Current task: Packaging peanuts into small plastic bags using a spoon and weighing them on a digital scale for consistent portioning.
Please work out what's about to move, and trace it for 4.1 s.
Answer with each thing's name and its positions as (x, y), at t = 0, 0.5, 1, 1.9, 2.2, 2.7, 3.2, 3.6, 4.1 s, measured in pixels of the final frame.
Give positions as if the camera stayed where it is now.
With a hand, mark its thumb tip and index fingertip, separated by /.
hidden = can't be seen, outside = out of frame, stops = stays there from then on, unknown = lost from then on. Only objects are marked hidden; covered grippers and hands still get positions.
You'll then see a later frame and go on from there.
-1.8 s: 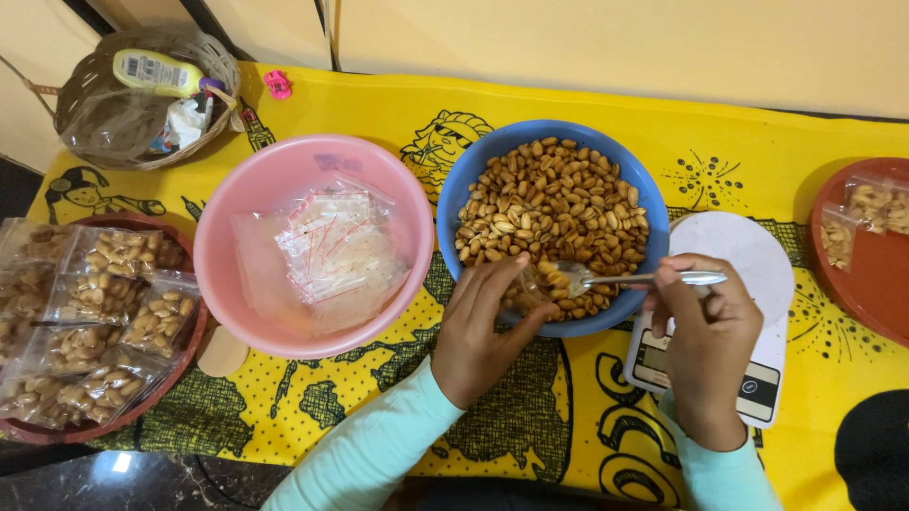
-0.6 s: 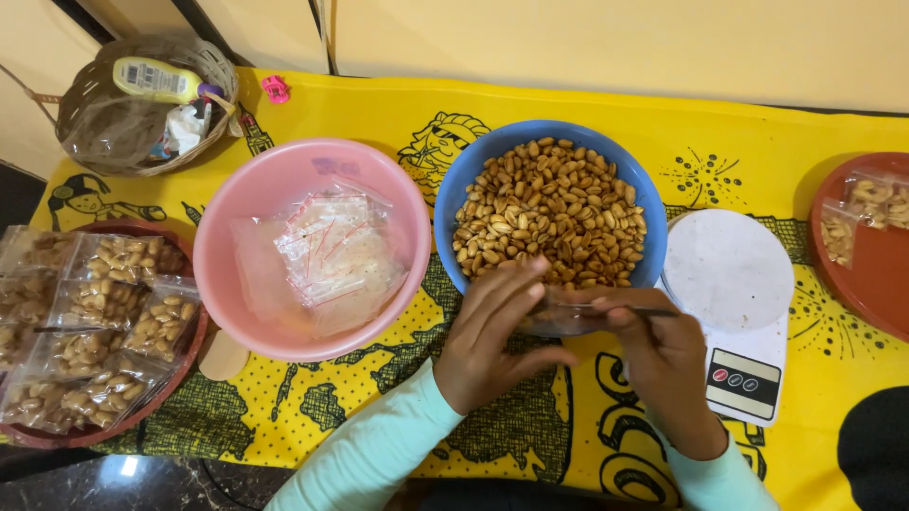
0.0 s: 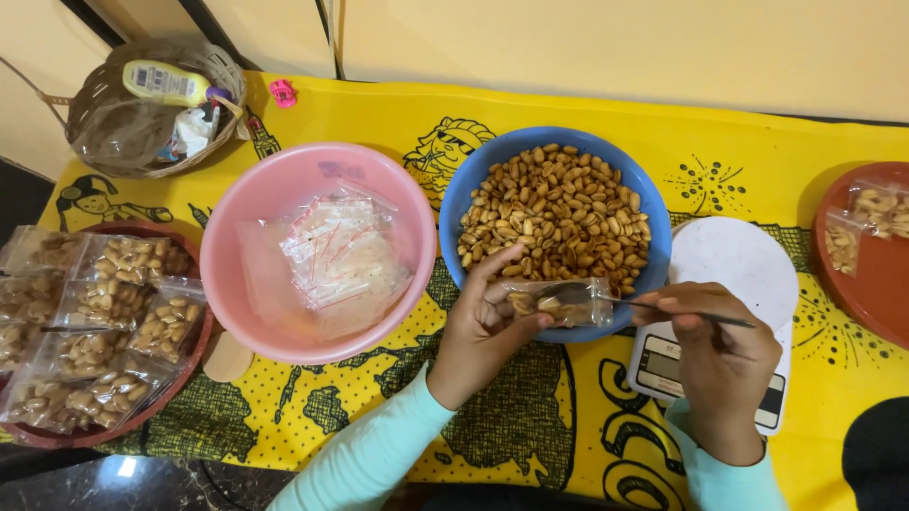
metal spoon: (642, 305) (647, 304) (656, 306) (681, 306) (622, 301) (631, 289) (630, 281) (673, 284) (628, 327)
small clear zip bag of peanuts: (560, 304) (561, 302) (563, 305) (508, 324) (502, 307) (488, 304) (498, 308) (525, 352) (535, 358)
left hand: (547, 320)/(523, 246) (542, 317)/(528, 254) (543, 323)/(537, 266) (498, 293)/(535, 269) (480, 281)/(523, 253) (461, 275)/(516, 257) (476, 278)/(514, 248) (524, 307)/(558, 315) (536, 314)/(571, 329)
right hand: (681, 315)/(663, 301) (686, 311)/(666, 301) (691, 312)/(674, 300) (709, 283)/(724, 272) (619, 293)/(629, 284) (646, 281)/(658, 276) (657, 270)/(662, 263) (704, 271)/(718, 263) (649, 326)/(657, 304)

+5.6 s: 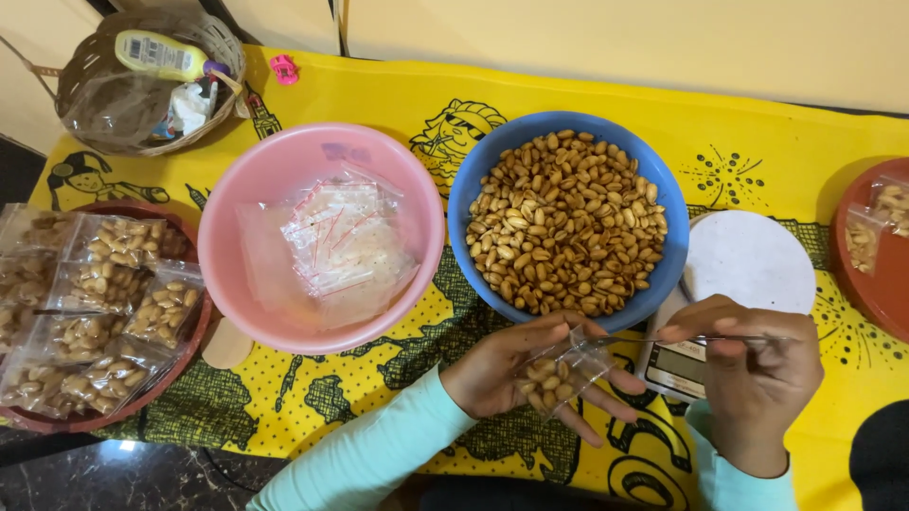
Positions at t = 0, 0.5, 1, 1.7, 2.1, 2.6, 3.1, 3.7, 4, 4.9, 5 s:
metal spoon: (675, 341) (711, 293) (649, 279) (688, 348) (667, 352) (644, 280) (664, 278) (695, 315) (699, 319) (662, 346) (684, 342)
left hand: (563, 323)/(607, 341) (562, 323)/(608, 340) (571, 335)/(610, 354) (563, 313)/(622, 340) (569, 326)/(610, 353) (577, 335)/(621, 367) (574, 330)/(617, 362) (568, 323)/(618, 348) (571, 322)/(621, 357) (578, 330)/(623, 351) (574, 330)/(630, 346)
right hand: (726, 333)/(721, 322) (767, 287)/(773, 289) (681, 269)/(680, 264) (744, 341)/(748, 336) (724, 340)/(703, 329) (675, 279)/(677, 270) (693, 266)/(692, 260) (736, 290)/(740, 285) (739, 297)/(736, 289) (704, 329)/(699, 304) (732, 332)/(731, 301)

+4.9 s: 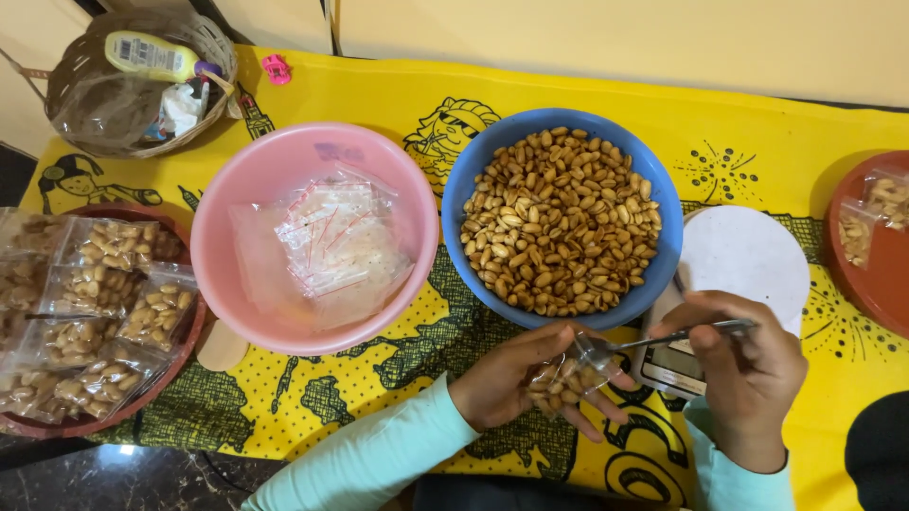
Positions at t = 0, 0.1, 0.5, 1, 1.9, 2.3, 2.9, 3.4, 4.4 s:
metal spoon: (656, 341) (678, 337) (681, 338) (687, 279) (690, 300) (675, 345) stops
left hand: (572, 326)/(618, 347) (569, 327)/(625, 342) (567, 325)/(624, 341) (590, 373)/(632, 370) (568, 329)/(626, 354) (563, 322)/(629, 346) (559, 322)/(627, 348) (560, 322)/(625, 352) (577, 366)/(625, 353)
right hand: (697, 323)/(693, 298) (725, 325)/(724, 295) (728, 328)/(728, 294) (732, 271)/(736, 257) (749, 279)/(743, 269) (741, 336)/(736, 317) (746, 341)/(743, 313) (740, 347)/(735, 314) (738, 337)/(734, 311)

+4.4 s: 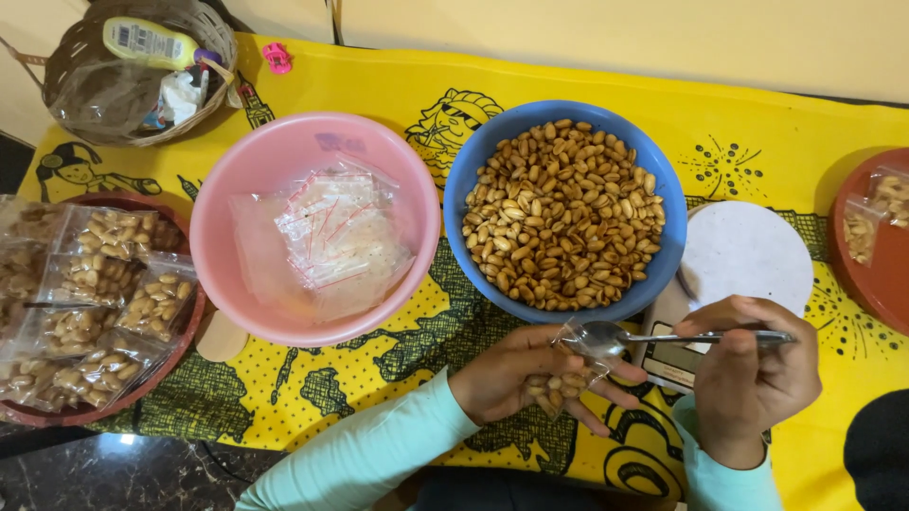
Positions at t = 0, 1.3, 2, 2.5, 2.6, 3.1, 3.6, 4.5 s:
metal spoon: (682, 338) (615, 284) stops
small clear zip bag of peanuts: (564, 372) hidden (756, 262) (753, 268) stops
left hand: (581, 358)/(629, 345) (617, 425)/(658, 384) (614, 406)/(644, 368) (613, 391)/(635, 383) (613, 392)/(614, 398) (609, 392)/(613, 408) (612, 399)/(616, 398) (611, 401)/(611, 399)
right hand: (745, 330)/(741, 304) (629, 423)/(621, 411) (763, 300)/(783, 279) outside outside outside outside outside/(902, 313)

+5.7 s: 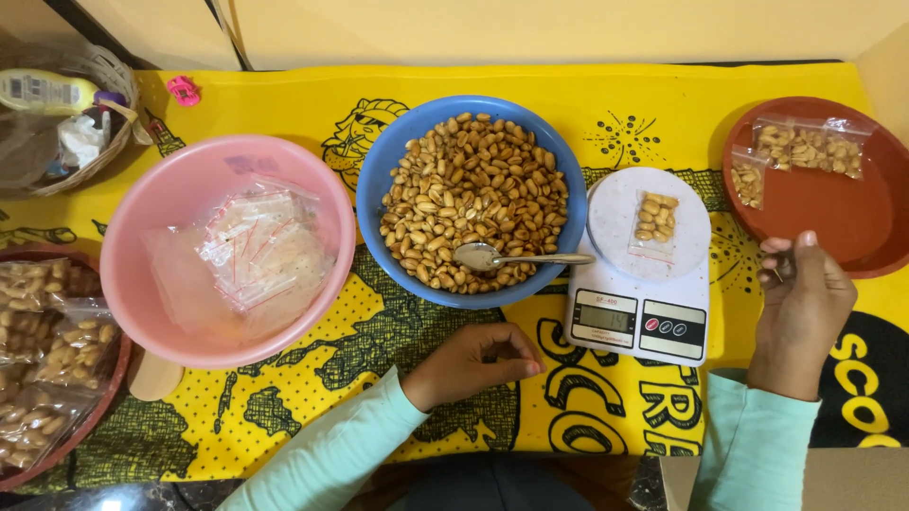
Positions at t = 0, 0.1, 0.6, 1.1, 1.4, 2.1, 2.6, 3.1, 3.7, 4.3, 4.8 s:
small clear zip bag of peanuts: (655, 226) (655, 226) (655, 226) (655, 226) (655, 226) (655, 226) (655, 226) (655, 226) (654, 228) (648, 241) (650, 298)
left hand: (536, 368)/(537, 367) (536, 369)/(537, 368) (534, 368)/(536, 367) (535, 369)/(536, 368) (535, 369)/(536, 368) (535, 368)/(536, 369) (535, 368)/(536, 369) (534, 368)/(536, 369) (536, 368)/(535, 369) (536, 370)/(537, 369) (548, 398)/(551, 393)
right hand: (809, 232)/(780, 248) (808, 234)/(780, 249) (804, 232)/(777, 246) (799, 233)/(772, 246) (797, 233)/(770, 243) (792, 233)/(765, 246) (777, 235)/(751, 241) (657, 272)/(674, 243) (648, 271)/(658, 249) (642, 287)/(650, 264) (678, 292)/(692, 287)

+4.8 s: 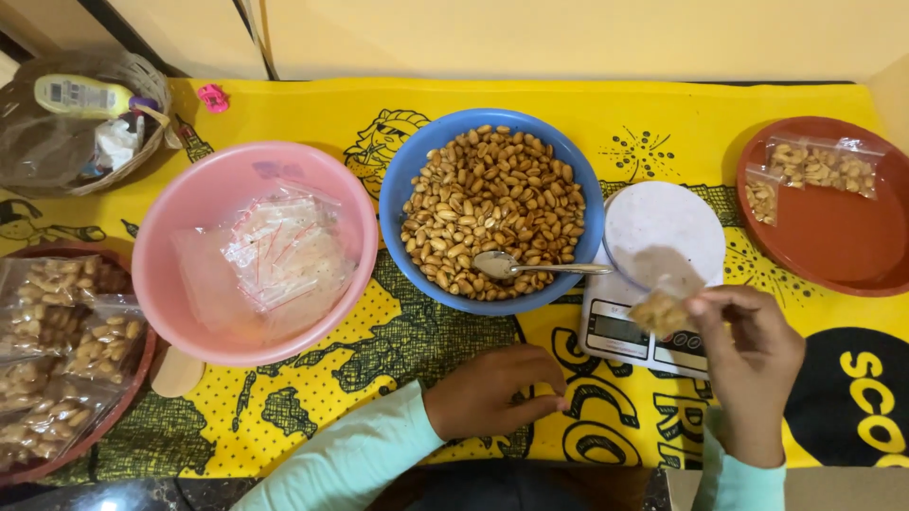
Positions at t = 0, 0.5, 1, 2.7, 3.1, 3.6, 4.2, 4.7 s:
small clear zip bag of peanuts: (663, 308) (501, 325) (486, 301) (467, 221) (472, 225) (466, 227) stops
left hand: (564, 404)/(565, 399) (521, 336)/(528, 318) (505, 311)/(509, 299) (480, 224)/(482, 198) (483, 228)/(485, 201) (476, 229)/(480, 204) stops
right hand: (692, 302)/(705, 298) (523, 316)/(518, 300) (513, 279)/(513, 282) unknown

